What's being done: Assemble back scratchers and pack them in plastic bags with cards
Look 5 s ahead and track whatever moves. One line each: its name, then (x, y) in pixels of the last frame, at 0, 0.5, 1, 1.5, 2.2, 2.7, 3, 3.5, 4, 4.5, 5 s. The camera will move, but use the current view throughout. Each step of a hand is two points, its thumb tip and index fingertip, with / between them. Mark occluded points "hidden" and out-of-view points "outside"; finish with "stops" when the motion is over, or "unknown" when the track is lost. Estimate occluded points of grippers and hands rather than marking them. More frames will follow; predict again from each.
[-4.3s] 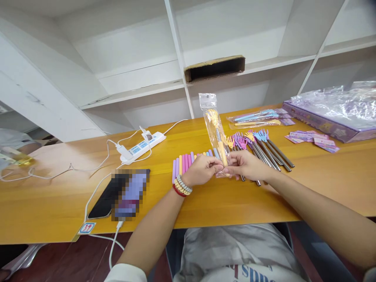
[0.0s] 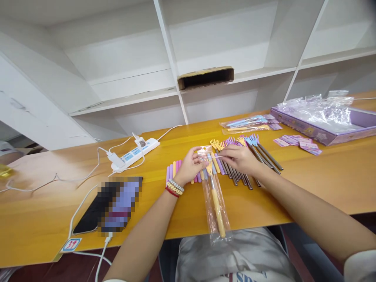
yellow back scratcher with yellow handle: (216, 200) (218, 206) (217, 211) (218, 214) (216, 213) stops
clear plastic bag: (214, 194) (217, 203) (216, 208) (216, 210) stops
left hand: (208, 163)/(202, 150) (216, 169)/(205, 147) (218, 173)/(211, 151) (219, 173)/(212, 152) (219, 174)/(213, 155) stops
right hand: (226, 153)/(223, 153) (220, 159)/(214, 158) (222, 154)/(220, 153) (221, 154)/(220, 148) (220, 155)/(223, 154) (222, 153)/(220, 154) (222, 154)/(223, 154) (224, 152)/(223, 153) (222, 156)/(223, 154) (222, 158)/(223, 157) (222, 155)/(221, 156)

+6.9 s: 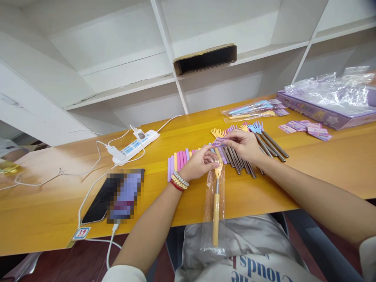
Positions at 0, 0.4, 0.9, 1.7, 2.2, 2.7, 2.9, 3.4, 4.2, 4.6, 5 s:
small purple card: (220, 143) (221, 144) (225, 139) (223, 142) (222, 144) (220, 145) (219, 147) (218, 150) (218, 151) (217, 149) (214, 147)
left hand: (221, 165)/(218, 149) (221, 166)/(218, 149) (219, 164)/(217, 146) (219, 164)/(216, 145) (219, 164)/(216, 145) (219, 164)/(216, 146) (220, 165)/(217, 146) (221, 164)/(218, 145) (221, 164)/(220, 146) (219, 163)/(218, 143) (218, 162)/(211, 143)
right hand: (223, 142)/(223, 141) (226, 144)/(223, 144) (228, 141)/(229, 144) (225, 144)/(222, 140) (223, 147)/(224, 138) (224, 142)/(224, 143) (222, 144)/(224, 143) (222, 144)/(222, 143) (222, 145)/(223, 140) (223, 145)/(222, 143) (220, 157)/(217, 153)

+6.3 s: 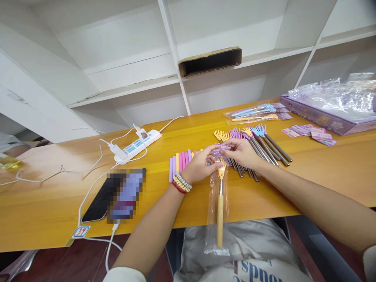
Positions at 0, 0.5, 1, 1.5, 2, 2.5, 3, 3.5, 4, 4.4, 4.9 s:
yellow back scratcher with yellow handle: (220, 203) (222, 202) (217, 202) (223, 203) (215, 196) (218, 177) (221, 172) (248, 112) (242, 114) (237, 116) (249, 117)
clear plastic bag: (219, 200) (220, 199) (216, 198) (221, 199) (214, 192) (217, 172) (220, 168) (253, 112) (248, 113) (244, 114) (253, 114)
small purple card: (221, 149) (221, 149) (221, 148) (223, 147) (218, 143) (200, 132) (203, 125) (286, 102) (281, 106) (277, 108) (281, 109)
left hand: (223, 165)/(222, 148) (223, 164)/(222, 146) (223, 164)/(222, 145) (224, 165)/(224, 146) (219, 158)/(215, 142) (205, 144)/(188, 131) (204, 142)/(188, 131) (203, 143)/(192, 134) (205, 146)/(198, 138) (208, 147)/(202, 140) (208, 152)/(210, 147)
right hand: (221, 152)/(220, 151) (223, 152)/(220, 150) (223, 152)/(219, 149) (223, 151)/(222, 149) (227, 152)/(221, 138) (216, 172)/(222, 173) (221, 167)/(223, 167) (259, 106)/(260, 108) unknown

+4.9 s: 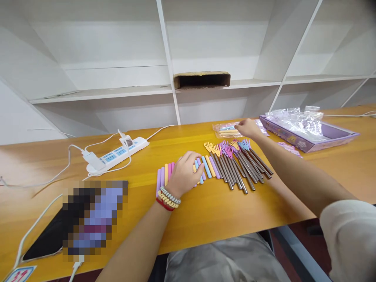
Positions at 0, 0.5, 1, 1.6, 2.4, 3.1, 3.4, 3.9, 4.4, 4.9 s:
metal shaft with yellow claw: (244, 159) (244, 159) (244, 159) (246, 158) (250, 152) (253, 149) (250, 150) (253, 149) (239, 145) (241, 148)
yellow handle sleeve: (199, 174) (199, 174) (199, 174) (199, 174) (199, 174) (199, 174) (199, 174) (200, 166) (204, 166) (203, 165)
left hand: (201, 164)/(203, 159) (202, 167)/(205, 164) (207, 179)/(201, 159) (208, 184)/(198, 159) (209, 186)/(199, 158) (205, 190)/(197, 156) (205, 191)/(196, 154) (205, 181)/(199, 149) (204, 180)/(207, 154) (206, 169)/(204, 155)
right hand: (235, 126)/(238, 130) (278, 142)/(283, 140) (243, 148)/(250, 153) (237, 150)/(243, 155) (245, 146)/(245, 152) (247, 138)/(247, 145) (244, 140)/(245, 147) (244, 137)/(247, 145) (235, 130)/(234, 144) (234, 144)/(234, 148)

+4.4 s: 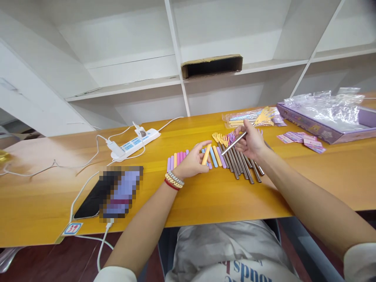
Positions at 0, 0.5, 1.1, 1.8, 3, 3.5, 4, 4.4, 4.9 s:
metal shaft with yellow claw: (245, 134) (247, 138) (246, 139) (249, 143) (229, 142) (229, 147) (226, 153) (226, 151) (220, 147)
yellow handle sleeve: (206, 154) (206, 153) (206, 154) (204, 158) (191, 152) (194, 154) (203, 156) (205, 155) (200, 151)
left hand: (208, 168)/(212, 143) (210, 158)/(210, 145) (210, 157)/(212, 150) (214, 158)/(213, 164) (195, 154)/(198, 146) (200, 156)/(201, 152) (210, 159)/(210, 157) (210, 158)/(208, 156) (207, 152)/(207, 150)
right hand: (242, 119)/(240, 133) (240, 134)/(241, 138) (238, 136)/(239, 140) (236, 140)/(232, 139) (237, 141)/(236, 143) (237, 148)/(236, 148) (226, 154)/(224, 154) (229, 149)/(226, 148) (226, 144)/(229, 143)

